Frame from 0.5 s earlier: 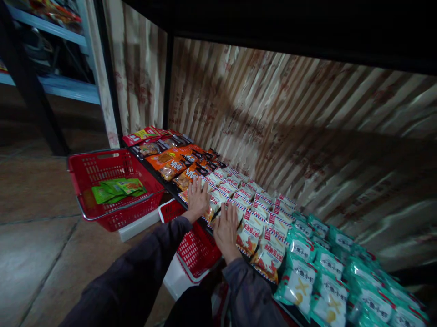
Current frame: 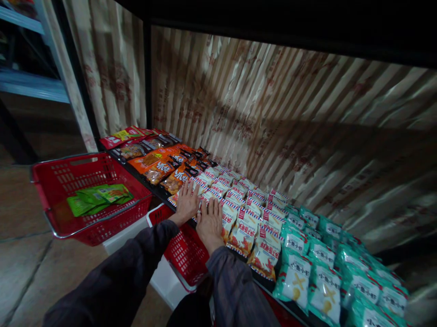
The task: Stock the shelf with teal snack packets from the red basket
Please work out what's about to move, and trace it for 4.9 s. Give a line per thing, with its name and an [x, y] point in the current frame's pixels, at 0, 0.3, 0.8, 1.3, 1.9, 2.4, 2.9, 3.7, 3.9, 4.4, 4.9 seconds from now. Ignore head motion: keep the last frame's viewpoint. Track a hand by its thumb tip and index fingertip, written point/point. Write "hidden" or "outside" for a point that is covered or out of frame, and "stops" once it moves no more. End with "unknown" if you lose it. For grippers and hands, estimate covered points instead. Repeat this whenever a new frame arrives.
left hand: [199, 196]/[198, 185] [204, 194]/[203, 184] [213, 198]/[213, 188] [227, 210]/[228, 200] [242, 217]/[244, 204] [250, 227]/[253, 213] [255, 225]/[256, 212] [271, 227]/[268, 214] [273, 224]/[269, 211] [282, 213]/[276, 204] [279, 211]/[276, 211]
right hand: [200, 214]/[203, 201] [211, 222]/[215, 209] [218, 229]/[221, 214] [232, 237]/[241, 223] [247, 253]/[259, 237] [253, 256]/[264, 241] [256, 257]/[267, 242] [262, 255]/[275, 241] [272, 262]/[286, 245] [294, 227]/[294, 216] [286, 215]/[283, 207]

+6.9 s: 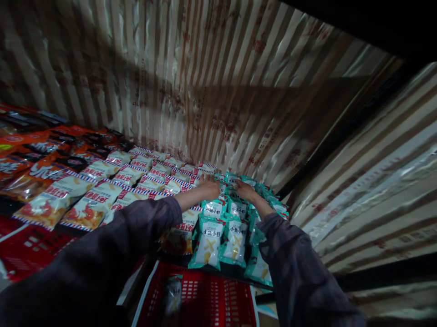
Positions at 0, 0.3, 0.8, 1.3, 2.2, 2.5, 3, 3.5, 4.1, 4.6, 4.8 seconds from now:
left hand: [218, 189]/[219, 184] [221, 195]/[218, 189] [220, 193]/[216, 188] [221, 207]/[220, 198] [215, 230]/[211, 212] [213, 259]/[215, 232] [204, 250]/[216, 228] [208, 254]/[217, 231] [211, 253]/[216, 229] [214, 216]/[210, 201] [215, 215]/[210, 201]
right hand: [236, 184]/[233, 179] [229, 189]/[224, 183] [230, 187]/[227, 182] [237, 193]/[232, 185] [229, 216]/[224, 205] [227, 233]/[223, 219] [221, 238]/[217, 222] [221, 234]/[217, 218] [225, 229]/[221, 215] [226, 212]/[223, 201] [224, 211]/[220, 200]

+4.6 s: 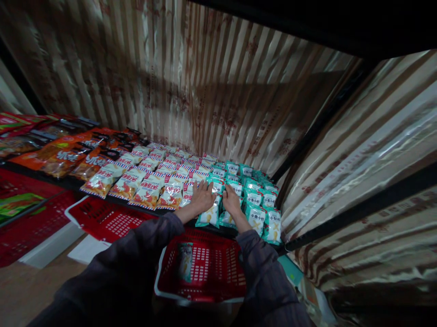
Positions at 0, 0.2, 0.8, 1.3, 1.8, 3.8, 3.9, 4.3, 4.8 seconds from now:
left hand: [215, 193]/[212, 183] [216, 193]/[212, 183] [215, 182]/[213, 174] [215, 180]/[214, 176] [218, 175]/[217, 171] [232, 177]/[234, 172] [235, 179]/[235, 173] [251, 195]/[245, 186] [250, 200]/[246, 188]
right hand: [225, 191]/[223, 184] [223, 190]/[221, 182] [224, 183]/[225, 177] [224, 180]/[225, 175] [224, 172]/[224, 172] [241, 168]/[238, 164] [247, 170]/[244, 166] [270, 191]/[272, 185] [261, 189]/[261, 183]

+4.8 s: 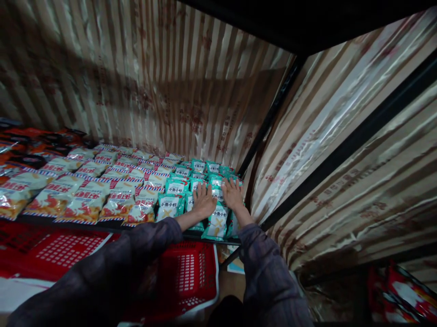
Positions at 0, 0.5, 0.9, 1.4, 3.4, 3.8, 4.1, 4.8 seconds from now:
left hand: [214, 197]/[210, 185] [216, 198]/[215, 186] [224, 195]/[225, 186] [223, 186]/[222, 181] [224, 181]/[220, 179] [224, 181]/[221, 177] [224, 182]/[221, 176] [220, 235]/[222, 216]
right hand: [224, 185]/[225, 179] [237, 187]/[239, 182] [238, 185]/[240, 181] [230, 180]/[231, 176] unknown

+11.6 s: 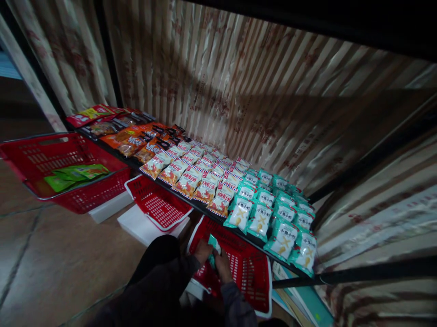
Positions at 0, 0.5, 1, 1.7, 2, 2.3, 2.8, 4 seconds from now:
teal snack packet: [214, 249] [214, 253] [212, 261] [230, 264] [232, 272] [233, 281] stops
right hand: [214, 246]/[212, 246] [217, 250]/[216, 245] [221, 258]/[217, 250] [227, 269]/[234, 254] [242, 270]/[242, 258] [254, 259]/[255, 248] [251, 253]/[247, 253] [251, 260]/[249, 258]

